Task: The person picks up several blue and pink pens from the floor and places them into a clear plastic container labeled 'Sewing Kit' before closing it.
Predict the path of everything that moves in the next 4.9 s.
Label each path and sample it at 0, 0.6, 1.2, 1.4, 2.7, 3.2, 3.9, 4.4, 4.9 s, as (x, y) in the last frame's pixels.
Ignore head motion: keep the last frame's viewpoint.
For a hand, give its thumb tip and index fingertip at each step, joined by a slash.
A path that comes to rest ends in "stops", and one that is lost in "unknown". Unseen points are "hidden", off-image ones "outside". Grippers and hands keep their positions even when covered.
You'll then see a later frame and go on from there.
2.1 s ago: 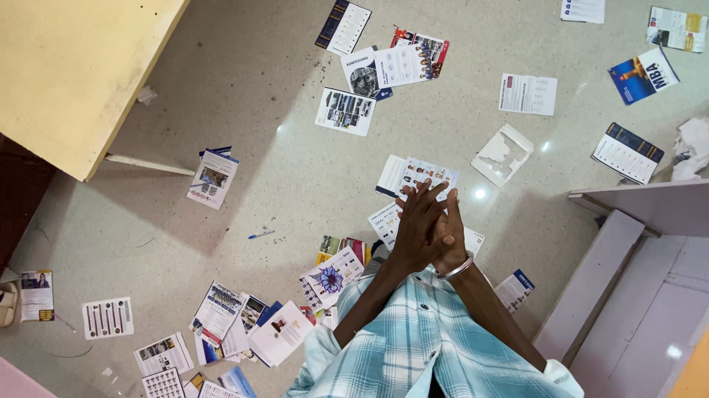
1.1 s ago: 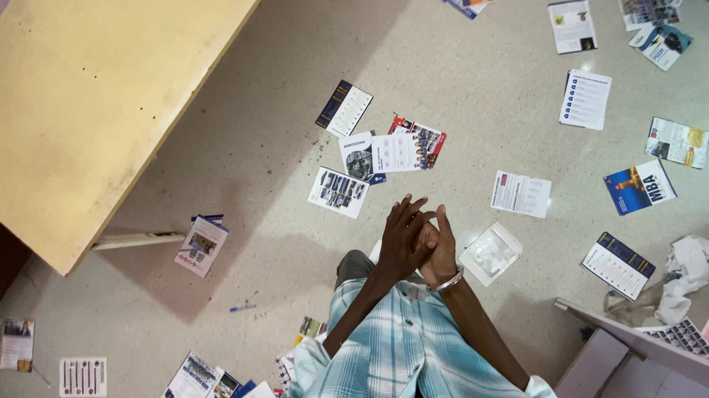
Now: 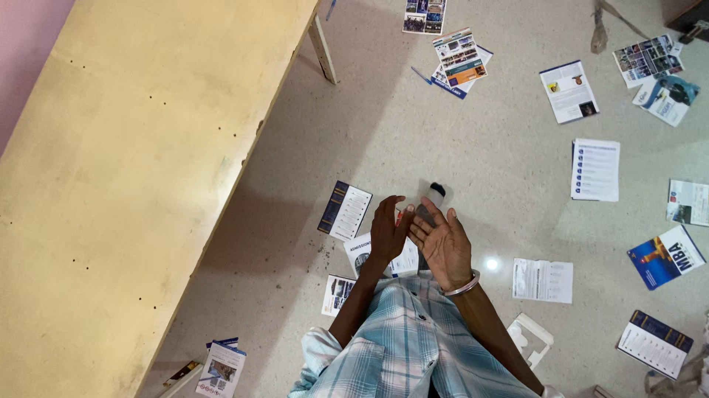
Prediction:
left hand: (411, 207)/(402, 196) (468, 8)/outside outside outside outside outside outside outside outside
right hand: (454, 208)/(420, 197) outside outside outside outside outside outside outside outside

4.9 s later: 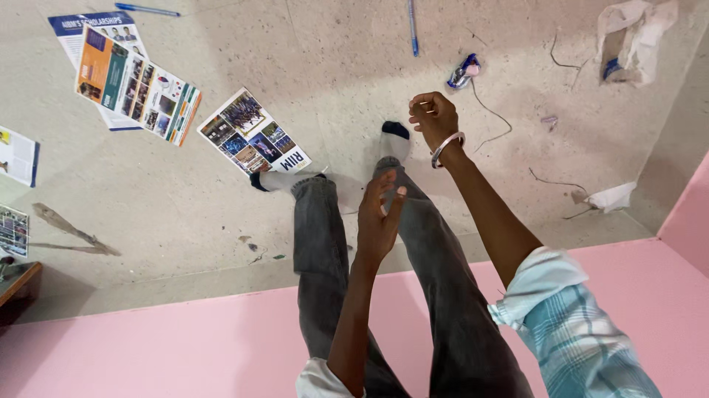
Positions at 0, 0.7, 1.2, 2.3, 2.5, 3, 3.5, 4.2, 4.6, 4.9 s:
blue capped ballpoint pen: (413, 27) (413, 27) (425, 45) (301, 130) (269, 139) (156, 202) outside outside hidden hidden
left hand: (402, 188)/(391, 171) (377, 127)/(378, 121) (374, 133)/(376, 128) (297, 147)/(301, 134) (272, 157)/(280, 142) (143, 223)/(158, 211) outside unknown
right hand: (413, 104)/(415, 102) (399, 78)/(410, 51) (398, 81)/(411, 61) (321, 155)/(318, 147) (292, 165)/(290, 157) (198, 222)/(199, 215) outside outside unknown

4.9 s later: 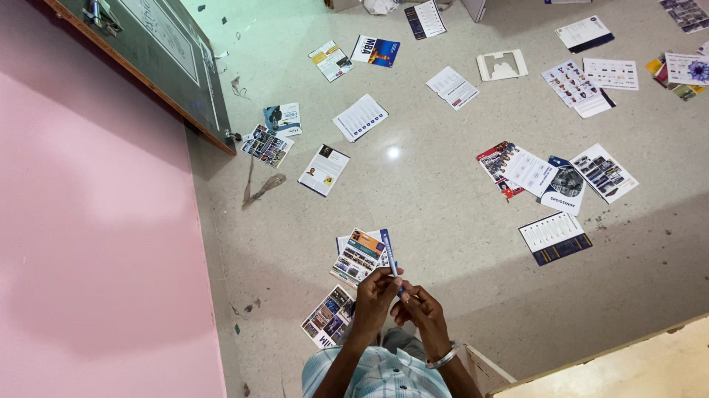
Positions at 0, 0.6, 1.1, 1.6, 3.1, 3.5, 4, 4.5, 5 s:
blue capped ballpoint pen: (393, 265) (388, 249) (380, 275) (388, 301) (389, 309) (375, 271) (382, 258) (387, 261) (468, 210)
blue capped ballpoint pen: (397, 273) (397, 273) (397, 273) (397, 273) (392, 272) (389, 267) (391, 267) (398, 260) (487, 217)
left hand: (400, 281)/(402, 273) (391, 261)/(393, 258) (383, 280)/(385, 279) (393, 304)/(394, 305) (393, 311)/(392, 312) (381, 277)/(380, 272) (384, 269)/(385, 261) (388, 264)/(391, 254) (468, 212)/(471, 200)
right hand: (407, 295)/(397, 289) (409, 275)/(395, 275) (408, 269)/(404, 274) (401, 288)/(403, 290) (393, 278)/(395, 278) (392, 276)/(392, 274) (394, 277)/(393, 270) (403, 267)/(400, 262) (489, 228)/(485, 224)

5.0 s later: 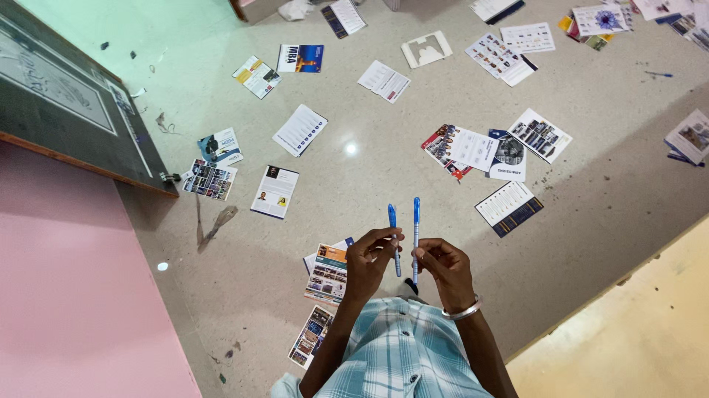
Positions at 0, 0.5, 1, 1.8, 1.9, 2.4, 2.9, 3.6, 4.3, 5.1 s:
blue capped ballpoint pen: (394, 240) (469, 199) (504, 116) (538, 30) (559, 18) outside outside outside outside outside
blue capped ballpoint pen: (415, 240) (481, 207) (505, 125) (545, 29) (565, 18) outside outside outside outside outside
left hand: (395, 242)/(396, 229) (468, 201)/(457, 180) (505, 116)/(496, 97) (545, 30)/(541, 19) (564, 18)/(560, 7) outside outside outside outside outside
right hand: (419, 252)/(415, 246) (480, 220)/(476, 216) (501, 143)/(499, 142) (529, 59)/(532, 63) (543, 52)/(541, 55) (638, 9)/(627, 17) outside outside outside outside

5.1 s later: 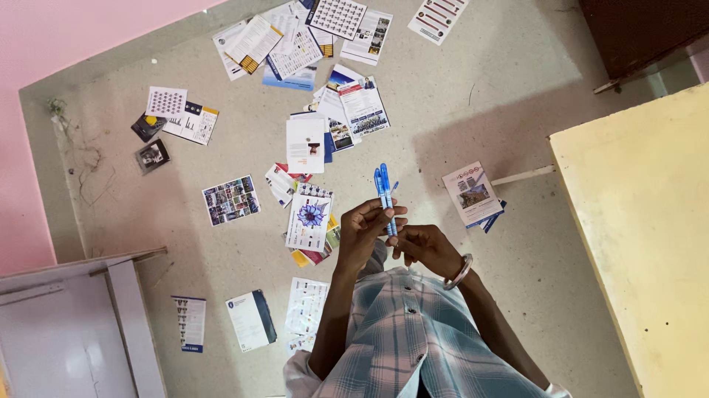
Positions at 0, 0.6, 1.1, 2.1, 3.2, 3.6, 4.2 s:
blue capped ballpoint pen: (384, 202) (343, 160) (359, 148) (394, 211) (389, 219) (383, 217) (354, 189)
blue capped ballpoint pen: (390, 200) (348, 159) (363, 146) (396, 210) (390, 218) (384, 215) (358, 187)
blue capped ballpoint pen: (393, 190) (393, 190) (393, 190) (393, 190) (388, 196) (382, 195) (369, 168)
left hand: (391, 211)/(394, 201) (348, 164)/(353, 160) (364, 150)/(367, 148) (399, 209)/(399, 210) (392, 216)/(394, 218) (386, 215)/(387, 217) (367, 185)/(365, 190)
right hand: (397, 242)/(390, 246) (375, 194)/(370, 196) (399, 160)/(394, 164) (396, 206)/(398, 208) (388, 205)/(389, 207) (385, 208)/(386, 210) (377, 194)/(374, 193)

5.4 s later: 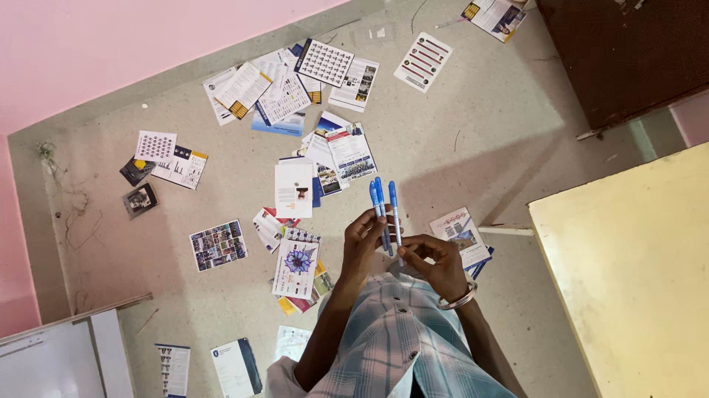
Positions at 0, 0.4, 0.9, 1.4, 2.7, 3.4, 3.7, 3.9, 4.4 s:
blue capped ballpoint pen: (379, 214) (422, 185) (447, 163) (453, 77) outside outside outside outside outside
blue capped ballpoint pen: (384, 216) (428, 188) (455, 165) (457, 77) outside outside outside outside outside
blue capped ballpoint pen: (395, 218) (446, 188) (478, 160) (468, 69) outside outside outside outside outside
left hand: (383, 218)/(390, 208) (433, 189)/(437, 183) (461, 162)/(463, 166) (459, 73)/(465, 76) outside outside outside outside outside
right hand: (402, 251)/(400, 242) (447, 219)/(445, 208) (477, 193)/(474, 185) (468, 102)/(467, 96) outside outside outside outside outside

